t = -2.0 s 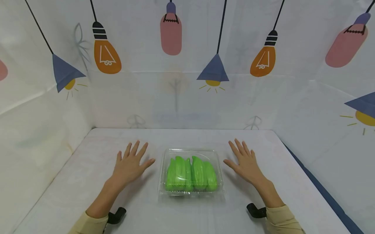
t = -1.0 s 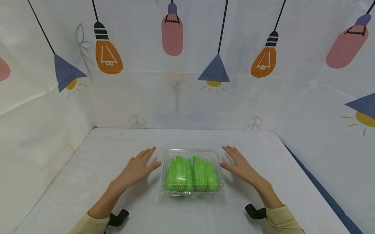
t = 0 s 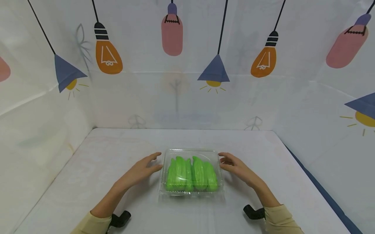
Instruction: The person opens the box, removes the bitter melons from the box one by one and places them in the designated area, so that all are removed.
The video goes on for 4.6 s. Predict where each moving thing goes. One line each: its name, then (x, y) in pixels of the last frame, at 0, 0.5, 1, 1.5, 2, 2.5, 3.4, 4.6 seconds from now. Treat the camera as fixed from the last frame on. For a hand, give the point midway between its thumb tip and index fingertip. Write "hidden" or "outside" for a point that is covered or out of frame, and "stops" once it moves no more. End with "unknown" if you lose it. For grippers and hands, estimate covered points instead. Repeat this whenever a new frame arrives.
left hand: (160, 161) (162, 161) (161, 162) (161, 162) (161, 164) (161, 165) (159, 171) (160, 174)
right hand: (221, 161) (220, 162) (221, 162) (220, 162) (219, 164) (220, 167) (221, 172) (221, 175)

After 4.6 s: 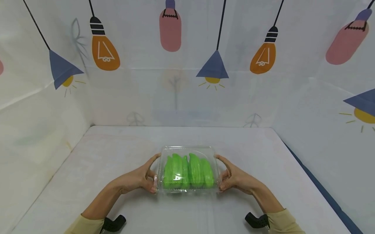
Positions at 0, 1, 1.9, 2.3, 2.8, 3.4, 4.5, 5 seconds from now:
right hand: (219, 172) (219, 181) (218, 174) (218, 176) (218, 175) (217, 176) (218, 181) (219, 184)

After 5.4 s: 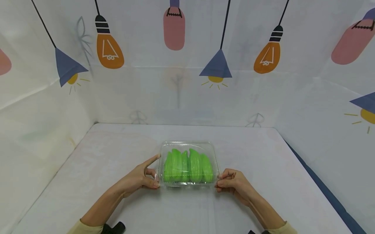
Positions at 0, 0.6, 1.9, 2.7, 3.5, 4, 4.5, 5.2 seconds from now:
left hand: (159, 171) (159, 173) (158, 178) (157, 180) (156, 182) (156, 182) (155, 178) (156, 169)
right hand: (220, 184) (220, 184) (219, 184) (218, 182) (218, 179) (219, 175) stops

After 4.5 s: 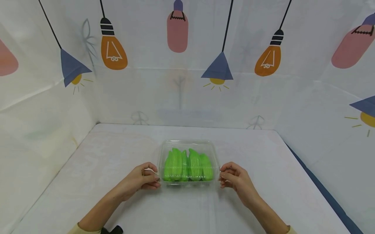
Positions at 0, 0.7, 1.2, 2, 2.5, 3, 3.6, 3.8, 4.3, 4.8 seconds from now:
left hand: (157, 177) (158, 169) (159, 165) stops
right hand: (222, 175) (222, 173) (226, 169) (227, 151) (226, 138) (224, 134) (221, 133) (220, 133) (217, 137) (216, 138)

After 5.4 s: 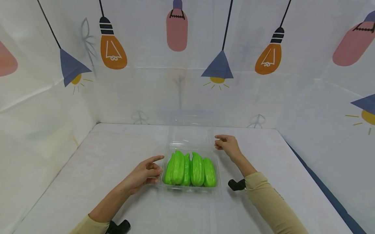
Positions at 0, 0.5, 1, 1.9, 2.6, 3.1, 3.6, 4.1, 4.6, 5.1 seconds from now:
right hand: (217, 140) (216, 141) (216, 142) (219, 139) (214, 142) (206, 149) (199, 159) (193, 164) (190, 168) (193, 169)

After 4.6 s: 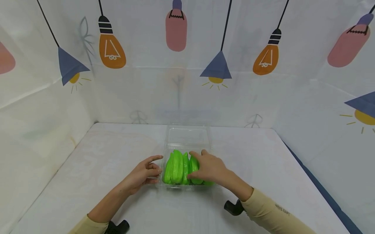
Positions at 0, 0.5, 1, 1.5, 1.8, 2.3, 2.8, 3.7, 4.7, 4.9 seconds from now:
green bitter melon: (196, 168) (195, 167) (195, 167) (194, 166) (195, 163) (198, 155) (201, 146) (213, 134) (219, 132) (218, 133)
right hand: (189, 167) (191, 168) (192, 167) (189, 168) (192, 165) (196, 156) (202, 146) (217, 134) (223, 132) (222, 132)

